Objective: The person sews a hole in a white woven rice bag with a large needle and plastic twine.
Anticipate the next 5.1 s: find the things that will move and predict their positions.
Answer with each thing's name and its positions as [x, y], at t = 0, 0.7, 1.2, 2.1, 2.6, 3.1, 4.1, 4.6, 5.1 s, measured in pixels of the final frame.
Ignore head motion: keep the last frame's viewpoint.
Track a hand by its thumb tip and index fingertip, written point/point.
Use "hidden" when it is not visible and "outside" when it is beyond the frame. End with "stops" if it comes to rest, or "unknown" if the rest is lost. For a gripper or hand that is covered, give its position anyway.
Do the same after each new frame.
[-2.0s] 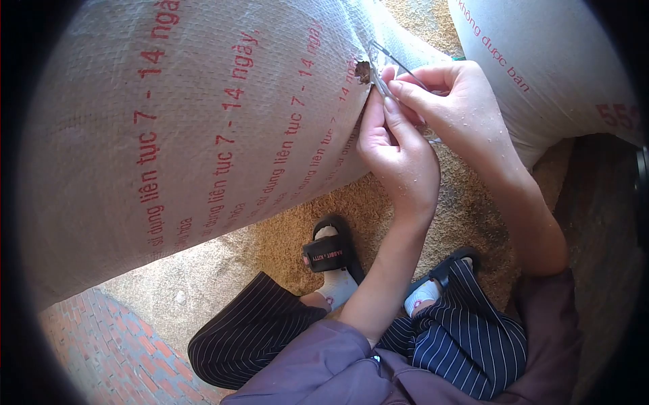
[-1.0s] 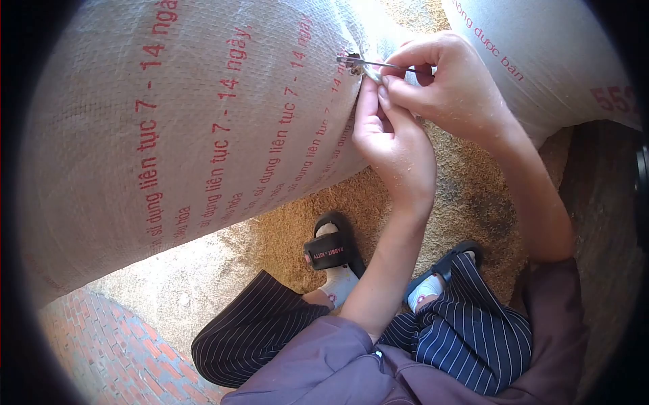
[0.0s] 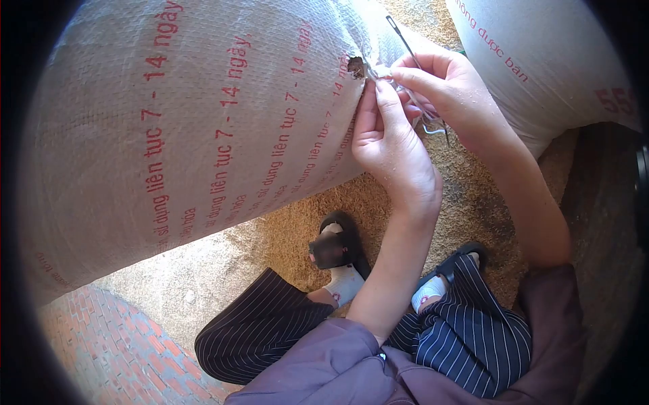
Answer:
large metal sack needle: [420, 69] [412, 48] [390, 20] [399, 42] [396, 22] [466, 36] [479, 256] [489, 244] [451, 246]
white plastic twine: [385, 78] [384, 79] [385, 82] [375, 78] [369, 87] [375, 155] [348, 196] [302, 215] [275, 242]
left hand: [377, 84]/[385, 72] [390, 77]/[392, 70] [396, 86]/[394, 76] [369, 84]/[397, 83] [359, 92]/[392, 95] [372, 182]/[396, 168] [356, 251]/[396, 259] [372, 251]/[361, 244] [381, 265]/[379, 246]
right hand: [392, 74]/[389, 80] [383, 62]/[387, 64] [363, 32]/[361, 32] [364, 53]/[369, 55] [353, 23]/[356, 34] [462, 46]/[447, 56] [497, 249]/[491, 247] [445, 265]/[435, 248] [401, 268]/[389, 257]

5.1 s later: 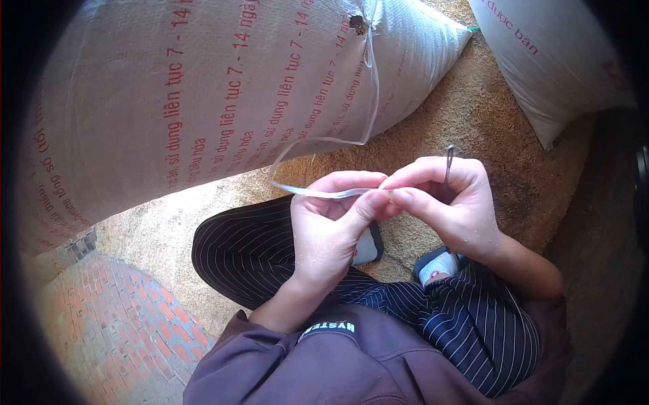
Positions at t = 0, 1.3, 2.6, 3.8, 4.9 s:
large metal sack needle: [447, 178] [383, 195] [385, 209] [386, 179] hidden
white plastic twine: [279, 162] [283, 162] [282, 156] [397, 172] [472, 38]
left hand: [378, 192]/[378, 177] [352, 181]/[340, 174] [363, 187]/[356, 151] [382, 188]/[364, 142] [365, 40]/outside
right hand: [397, 196]/[386, 187] [389, 188]/[387, 217] [378, 194]/[377, 174] unknown

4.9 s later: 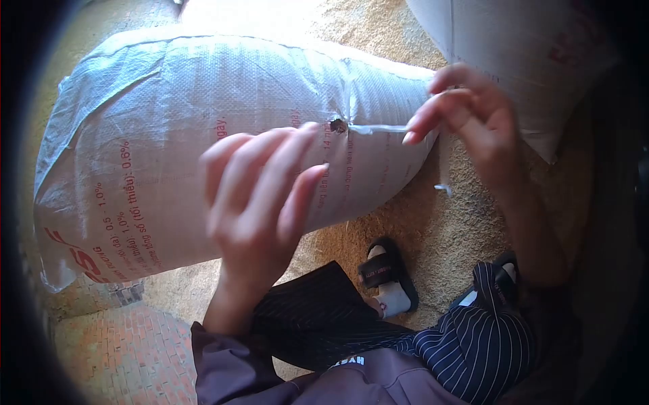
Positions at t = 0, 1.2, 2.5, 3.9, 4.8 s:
large metal sack needle: hidden [387, 91] [379, 83] [364, 154] [345, 160]
white plastic twine: [390, 129] [396, 112] [390, 109] [372, 149] [354, 167]
left hand: [312, 169]/[303, 135] [334, 118]/[330, 117] [333, 116]/[333, 120] [336, 128]/[335, 128] [332, 117]/[337, 103]
right hand: [433, 105]/[415, 99] [432, 81]/[412, 81] [417, 74]/[407, 78] [410, 186]/[397, 171] [357, 196]/[366, 208]

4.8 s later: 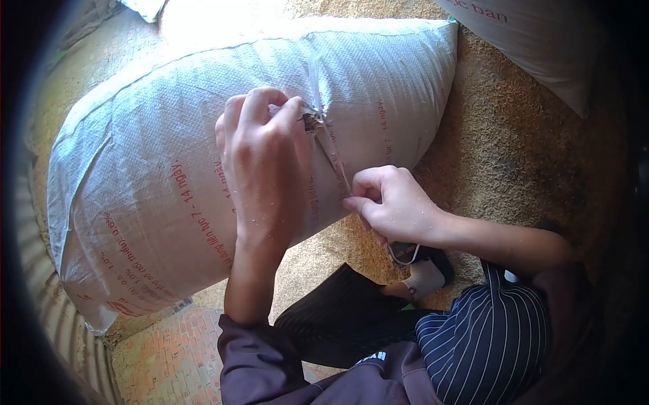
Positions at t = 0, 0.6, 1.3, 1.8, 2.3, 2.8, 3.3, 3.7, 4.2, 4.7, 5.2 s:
large metal sack needle: [329, 159] [344, 167] [348, 166] [338, 161] [330, 157] [324, 165] [321, 162] [326, 154] [312, 129] [301, 102] [281, 59]
white plastic twine: [341, 165] [357, 161] [352, 160] [339, 156] [331, 145] [331, 144] [335, 142] [338, 142] [337, 130] [340, 139] [324, 145]
left hand: [293, 120]/[295, 101] [306, 132]/[297, 131] [302, 133]/[299, 132] [303, 132]/[299, 132] [293, 122]/[294, 109] [294, 118]/[296, 108] [293, 116]/[295, 114] [292, 115]/[294, 114] [295, 113]/[297, 112] [290, 253]/[279, 229] [285, 288]/[268, 264]
right hand: [350, 199]/[363, 211] [396, 197]/[399, 205] [396, 195]/[403, 207] [380, 191]/[389, 205] [348, 186]/[352, 194] [330, 184]/[331, 210] [328, 181]/[326, 203] [331, 178]/[333, 197] [323, 156]/[326, 168] [297, 92]/[333, 90] [251, 14]/[262, 15]

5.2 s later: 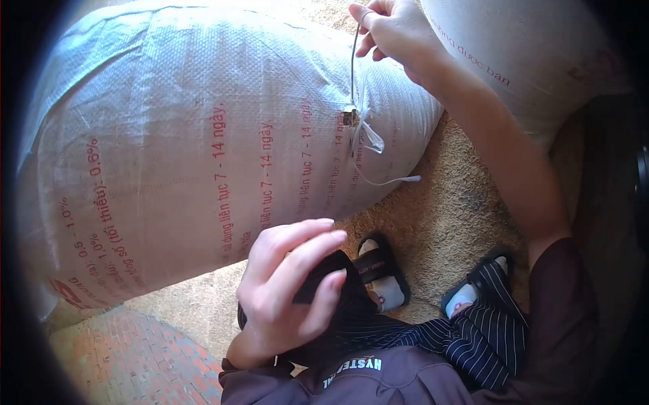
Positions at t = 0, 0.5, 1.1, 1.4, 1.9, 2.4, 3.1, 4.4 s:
large metal sack needle: [353, 59] [366, 45] [383, 31] hidden hidden hidden hidden hidden
white plastic twine: [371, 142] [375, 147] [370, 135] [384, 80] [413, 76] [412, 50] [429, 64] hidden
left hand: [337, 266]/[336, 233] [357, 216]/[358, 193] [356, 212]/[360, 193] [354, 212]/[357, 194] [345, 105]/[349, 86] [362, 66]/[367, 64] [358, 82]/[363, 84] outside/[387, 19]
right hand: [350, 11]/[350, 17] outside outside outside outside outside outside unknown

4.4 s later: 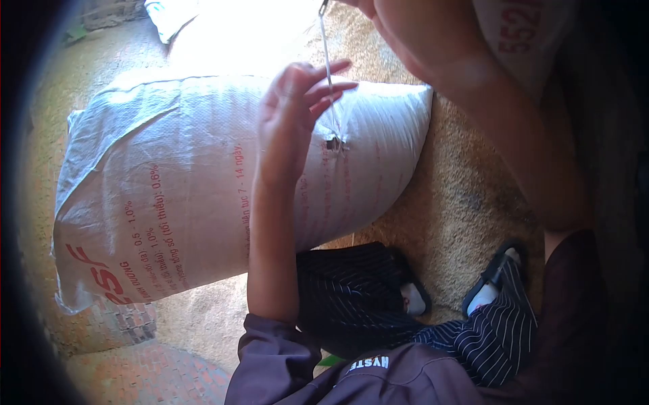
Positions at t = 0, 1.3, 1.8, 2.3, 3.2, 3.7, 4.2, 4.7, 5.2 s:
large metal sack needle: [324, 6] [429, 90] [435, 175] [427, 188] [447, 121] [429, 133] [400, 172] [446, 147] [426, 151]
white plastic twine: [329, 69] [408, 149] [350, 176] [351, 185] [392, 178] [404, 211] [379, 159] [391, 160] [394, 163]
left hand: [299, 69]/[320, 76] [392, 138]/[395, 143] [399, 200]/[397, 198] [394, 210]/[397, 211] [384, 186]/[384, 193] [396, 214]/[409, 203] [386, 165]/[405, 164] [405, 183]/[420, 176] [422, 204]/[430, 218]
right hand: outside [418, 131]/[449, 164] [423, 207]/[450, 233] [422, 217]/[447, 241] [452, 128]/[433, 150] [421, 151]/[408, 154] [404, 198]/[407, 215] [441, 91]/[443, 140] [406, 99]/[420, 146]

